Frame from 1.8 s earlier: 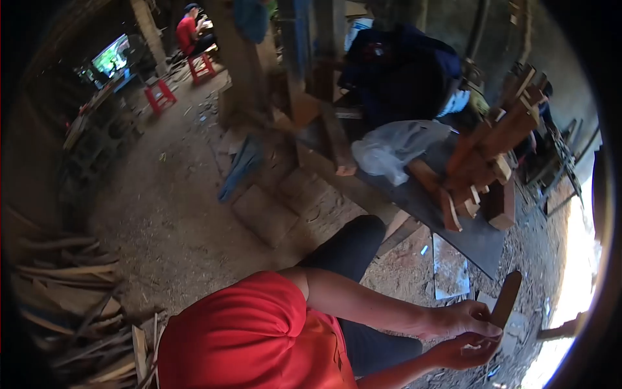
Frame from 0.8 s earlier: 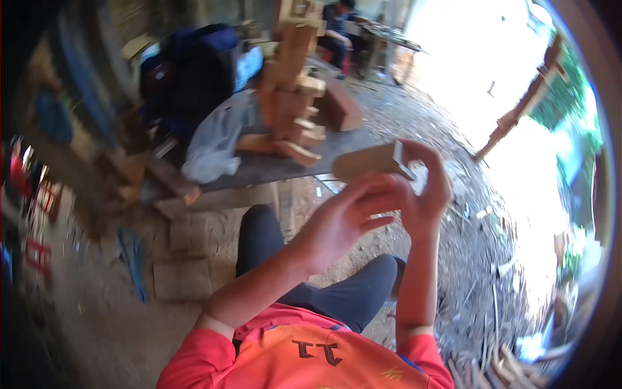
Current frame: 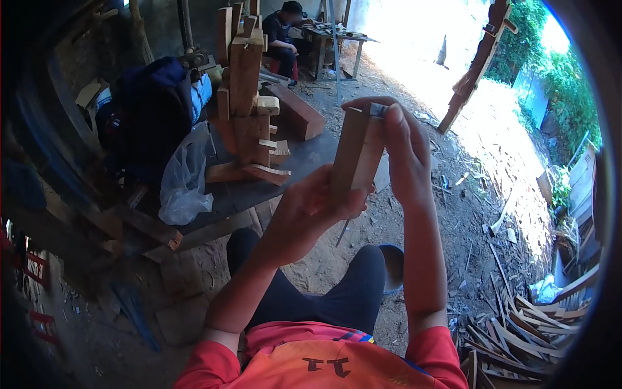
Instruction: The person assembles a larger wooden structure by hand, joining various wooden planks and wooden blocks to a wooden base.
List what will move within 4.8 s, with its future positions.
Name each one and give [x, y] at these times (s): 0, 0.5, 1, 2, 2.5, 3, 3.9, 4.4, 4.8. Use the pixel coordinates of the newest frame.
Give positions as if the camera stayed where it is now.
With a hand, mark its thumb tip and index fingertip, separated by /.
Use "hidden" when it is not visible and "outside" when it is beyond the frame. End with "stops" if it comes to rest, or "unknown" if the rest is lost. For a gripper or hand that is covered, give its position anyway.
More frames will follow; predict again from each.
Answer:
short notched wooden block: [358, 154] [322, 134] [328, 122] [297, 110] [288, 78] [279, 52] [280, 45] [261, 57] [260, 60]
thin pointed metal rod: [344, 231] [319, 210] [307, 198] [286, 177] [284, 136] [283, 102] [284, 95] [268, 103] [269, 107]
left hand: [358, 199]/[362, 172] [331, 186]/[320, 144] [326, 173]/[304, 125] [281, 155]/[267, 115] [229, 118]/[213, 89] [205, 78]/[223, 72] [220, 95]/[217, 80] stops
right hand: [382, 110]/[355, 108] [322, 160]/[336, 118] [345, 115]/[316, 111] [298, 114]/[310, 92] [287, 90]/[294, 78] [282, 56]/[287, 48] [299, 40]/[291, 27] [271, 35]/[257, 34] [270, 41]/[264, 32]

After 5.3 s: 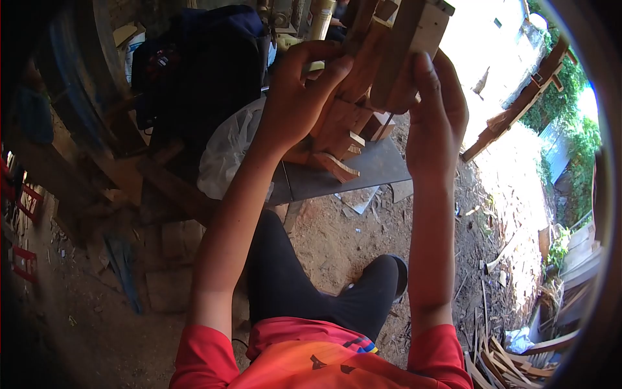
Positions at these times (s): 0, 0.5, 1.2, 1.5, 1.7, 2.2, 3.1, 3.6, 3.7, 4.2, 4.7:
short notched wooden block: [411, 53] [399, 58] [395, 55] [397, 54] [397, 55] [394, 55] stops
thin pointed metal rod: [388, 122] [384, 117] [381, 113] [380, 111] [380, 113] [358, 108] [361, 106] [362, 107] [361, 107] [369, 107] [363, 103]
left hand: [351, 64]/[340, 52] [348, 65]/[337, 51] [361, 49]/[331, 29] [382, 72]/[335, 16] [388, 75]/[333, 16] [395, 75]/[376, 33] [378, 54]/[371, 25] [388, 66]/[374, 21] [389, 67]/[377, 22] [386, 60]/[380, 29] [383, 58]/[376, 27]
right hand: [421, 61]/[413, 46] [398, 68]/[418, 45] [411, 71]/[413, 47] [416, 67]/[413, 45] [418, 65]/[408, 45] [399, 55]/[387, 45] [382, 56]/[395, 36] [397, 44]/[391, 25] [396, 45]/[392, 27] [405, 40]/[391, 30] [407, 33]/[391, 24]

